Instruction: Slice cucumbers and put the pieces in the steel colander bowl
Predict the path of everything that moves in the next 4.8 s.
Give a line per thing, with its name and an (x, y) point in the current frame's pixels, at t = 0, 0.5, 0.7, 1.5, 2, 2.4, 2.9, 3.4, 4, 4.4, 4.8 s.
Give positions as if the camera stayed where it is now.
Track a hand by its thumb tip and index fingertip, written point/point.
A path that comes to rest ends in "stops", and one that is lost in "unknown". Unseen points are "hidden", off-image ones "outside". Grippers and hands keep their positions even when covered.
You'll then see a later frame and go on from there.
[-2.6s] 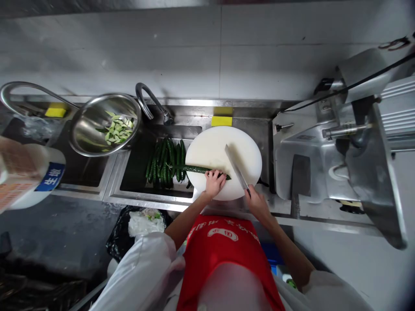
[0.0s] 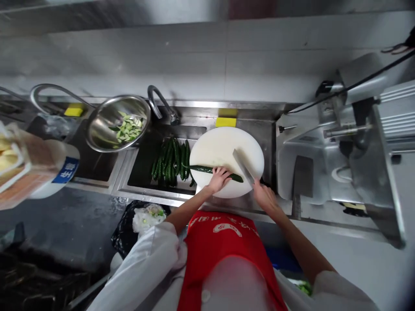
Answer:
cleaver with black handle: (244, 168) (242, 177) (241, 179) (237, 181) (233, 181) (230, 181) (225, 179) (232, 179) (227, 178) (223, 179) (219, 178)
left hand: (230, 177)/(231, 173) (234, 178)/(235, 174) (234, 179)/(235, 175) (228, 177)/(229, 175) (224, 177)/(226, 175) (218, 175)/(220, 173) (217, 176)/(219, 173) (219, 176)/(219, 173) (213, 174)/(214, 172) (213, 174)/(214, 171) (208, 173)/(210, 171)
right hand: (255, 187)/(256, 183) (257, 202)/(256, 198) (257, 204)/(255, 197) (251, 206)/(250, 201) (250, 207)/(248, 202) (244, 204)/(244, 198) (236, 205)/(238, 198) (245, 202)/(245, 199) (242, 203)/(241, 196) (234, 205)/(237, 198) (230, 202)/(235, 199)

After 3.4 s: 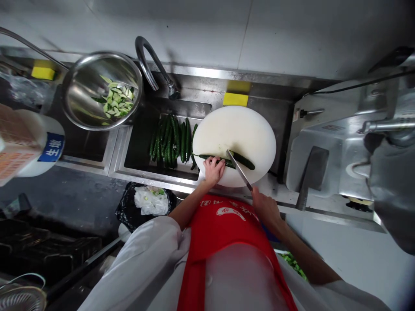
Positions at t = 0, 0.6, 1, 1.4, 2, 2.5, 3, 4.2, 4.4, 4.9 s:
cleaver with black handle: (240, 170) (235, 169) (231, 170) (228, 170) (224, 167) (219, 168) (218, 164) (237, 179) (234, 174) (223, 170)
dark green cucumber: (222, 160) (221, 160) (218, 159) (219, 159) (213, 158) (211, 157) (210, 156) (207, 158) (209, 162) (209, 162)
left hand: (224, 165)/(224, 162) (218, 162)/(219, 160) (218, 162)/(219, 159) (213, 161)/(215, 158) (207, 159)/(209, 157) (206, 158)/(209, 158) (203, 160)/(205, 157) (208, 161)/(212, 161) (209, 166)/(213, 161) (207, 161)/(208, 164)
right hand: (252, 195)/(252, 191) (249, 195)/(247, 187) (240, 197)/(243, 190) (237, 195)/(242, 191) (232, 194)/(236, 185) (231, 196)/(234, 186) (233, 184)/(232, 178) (251, 197)/(253, 198) (247, 193)/(249, 193) (239, 190)/(239, 187)

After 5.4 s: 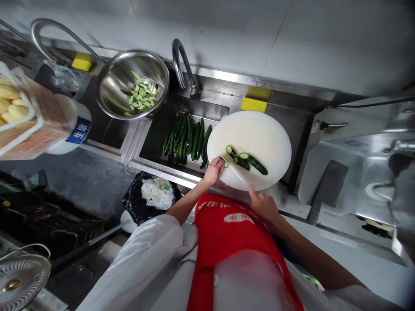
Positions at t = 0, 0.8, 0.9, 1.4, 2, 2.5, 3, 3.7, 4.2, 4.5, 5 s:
cleaver with black handle: (236, 173) (230, 166) (230, 168) (229, 166) (229, 167) (229, 169) (231, 169) (227, 177) (238, 170) stops
left hand: (224, 164)/(226, 164) (223, 166)/(225, 162) (223, 166)/(225, 163) (221, 166)/(224, 163) (221, 167)/(224, 164) (220, 167)/(224, 164) (220, 168)/(224, 165) (225, 147)/(228, 145) (222, 156)/(218, 153) (226, 164)/(225, 164) (226, 166)/(229, 167)
right hand: (253, 197)/(250, 186) (248, 189)/(245, 182) (247, 189)/(245, 182) (246, 189)/(245, 184) (245, 190)/(244, 184) (245, 189)/(244, 185) (248, 190)/(248, 188) (247, 195)/(248, 193) (249, 192)/(249, 192) (250, 195)/(249, 190) (245, 198)/(248, 191)

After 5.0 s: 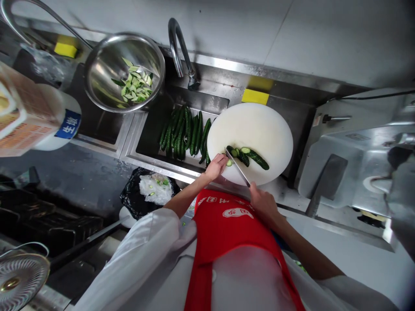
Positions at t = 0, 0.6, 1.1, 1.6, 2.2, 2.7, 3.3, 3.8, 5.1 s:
cleaver with black handle: (237, 167) (235, 168) (233, 164) (231, 165) (230, 166) (229, 166) (233, 161) (230, 176) (238, 168)
left hand: (227, 162)/(230, 163) (226, 163)/(229, 162) (225, 164)/(228, 162) (224, 165)/(228, 162) (223, 165)/(227, 163) (223, 165)/(227, 163) (221, 162)/(224, 161) (237, 158)/(245, 156) (230, 165)/(231, 165)
right hand: (247, 193)/(249, 186) (243, 191)/(247, 185) (242, 190)/(245, 184) (241, 190)/(244, 185) (238, 190)/(243, 185) (240, 186)/(242, 185) (244, 183)/(246, 183) (245, 193)/(246, 190) (253, 195)/(251, 185)

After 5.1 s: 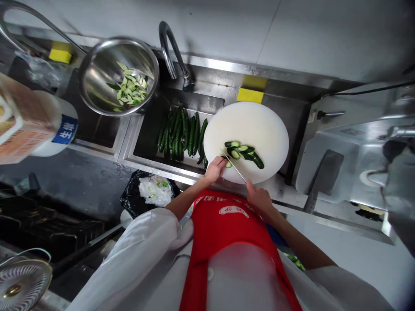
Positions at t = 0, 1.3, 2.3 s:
right hand: (251, 193)/(249, 183) (242, 191)/(246, 185) (238, 190)/(243, 184)

